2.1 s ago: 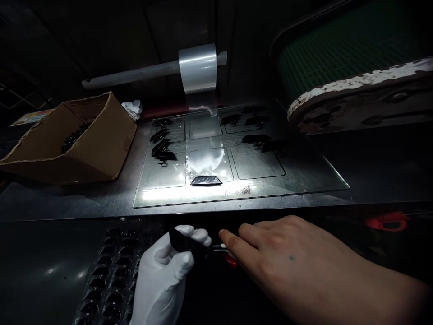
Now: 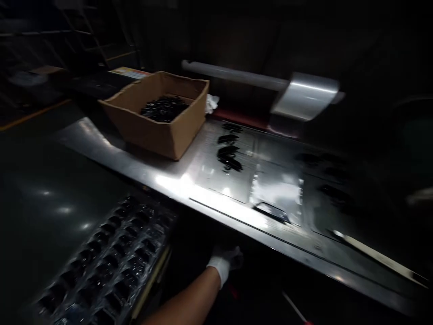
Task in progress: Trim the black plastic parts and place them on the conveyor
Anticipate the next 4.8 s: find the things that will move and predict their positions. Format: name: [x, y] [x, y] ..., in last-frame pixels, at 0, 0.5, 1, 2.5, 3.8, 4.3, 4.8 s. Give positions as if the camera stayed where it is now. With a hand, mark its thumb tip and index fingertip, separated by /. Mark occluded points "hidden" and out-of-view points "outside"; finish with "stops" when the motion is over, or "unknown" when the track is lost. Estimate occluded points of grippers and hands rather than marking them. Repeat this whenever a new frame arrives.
white craft knife: [379, 257] [379, 257] [379, 257] hidden [364, 250] hidden hidden
black trapezoid plastic part: hidden hidden outside [274, 191] [272, 195] stops
left hand: [240, 245]/[241, 248] [237, 242]/[238, 246] outside/[299, 301] unknown

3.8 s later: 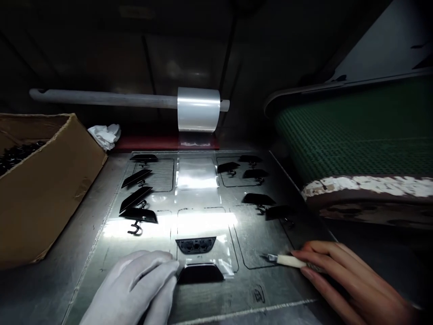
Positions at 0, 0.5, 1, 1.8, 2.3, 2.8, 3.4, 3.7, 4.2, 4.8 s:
white craft knife: [295, 262] hidden hidden [278, 258] [271, 255] [267, 250] [290, 261] stops
black trapezoid plastic part: [201, 273] [201, 273] [201, 273] [201, 273] [205, 271] [207, 312] outside outside outside outside

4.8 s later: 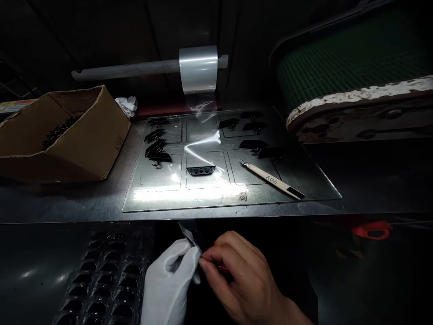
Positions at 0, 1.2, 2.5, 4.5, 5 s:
black trapezoid plastic part: [192, 237] [184, 234] [191, 227] hidden hidden
left hand: [202, 246]/[199, 261] [190, 239]/[190, 239] [194, 228]/[188, 232] unknown
right hand: [211, 260]/[205, 264] [211, 265]/[198, 253] [218, 249]/[215, 251] [282, 248]/[289, 251] [290, 236]/[291, 230]

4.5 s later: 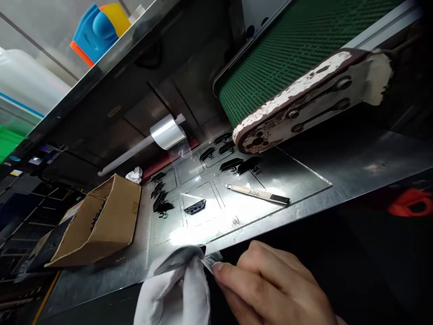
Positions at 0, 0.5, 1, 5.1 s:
black trapezoid plastic part: [195, 208] [195, 208] [195, 208] [202, 225]
right hand: [229, 274]/[216, 277] [235, 260]/[233, 254] [224, 258]/[225, 273] outside

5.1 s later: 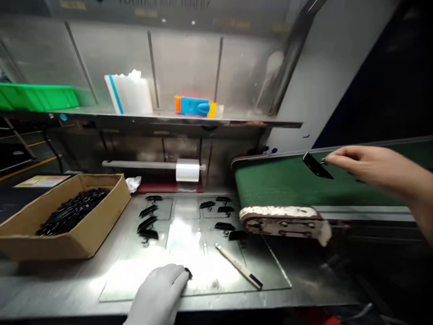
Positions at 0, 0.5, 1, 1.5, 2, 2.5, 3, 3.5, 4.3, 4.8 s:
black trapezoid plastic part: [317, 166] outside outside outside outside outside outside outside hidden hidden
small curved black sprue: [325, 162] outside outside outside outside outside outside outside hidden hidden
left hand: [178, 283]/[189, 285] outside/[176, 322] outside outside outside outside outside outside unknown
right hand: [324, 154]/[325, 165] outside outside outside outside outside outside outside unknown

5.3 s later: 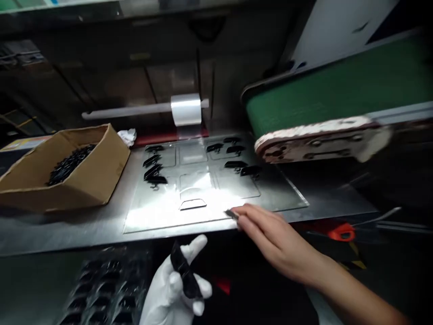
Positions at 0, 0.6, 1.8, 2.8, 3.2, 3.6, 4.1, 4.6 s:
white craft knife: [235, 215] [211, 283] [212, 284] [226, 281] [222, 258] [232, 253] [260, 223] [221, 274]
black trapezoid plastic part: [185, 271] [194, 298] [195, 294] [198, 284] [211, 288] [213, 288] [215, 303] [192, 277]
left hand: [179, 272]/[192, 250] [187, 298]/[203, 263] [187, 289]/[205, 262] [194, 278]/[206, 262] [210, 280]/[218, 272] [218, 278]/[223, 276] [214, 286]/[226, 322] [185, 271]/[192, 259]
right hand: [239, 220]/[226, 214] outside/[218, 300] outside/[221, 296] [224, 312]/[227, 294] [229, 262]/[213, 245] [231, 260]/[217, 245] [239, 295]/[235, 282] [232, 272]/[226, 274]

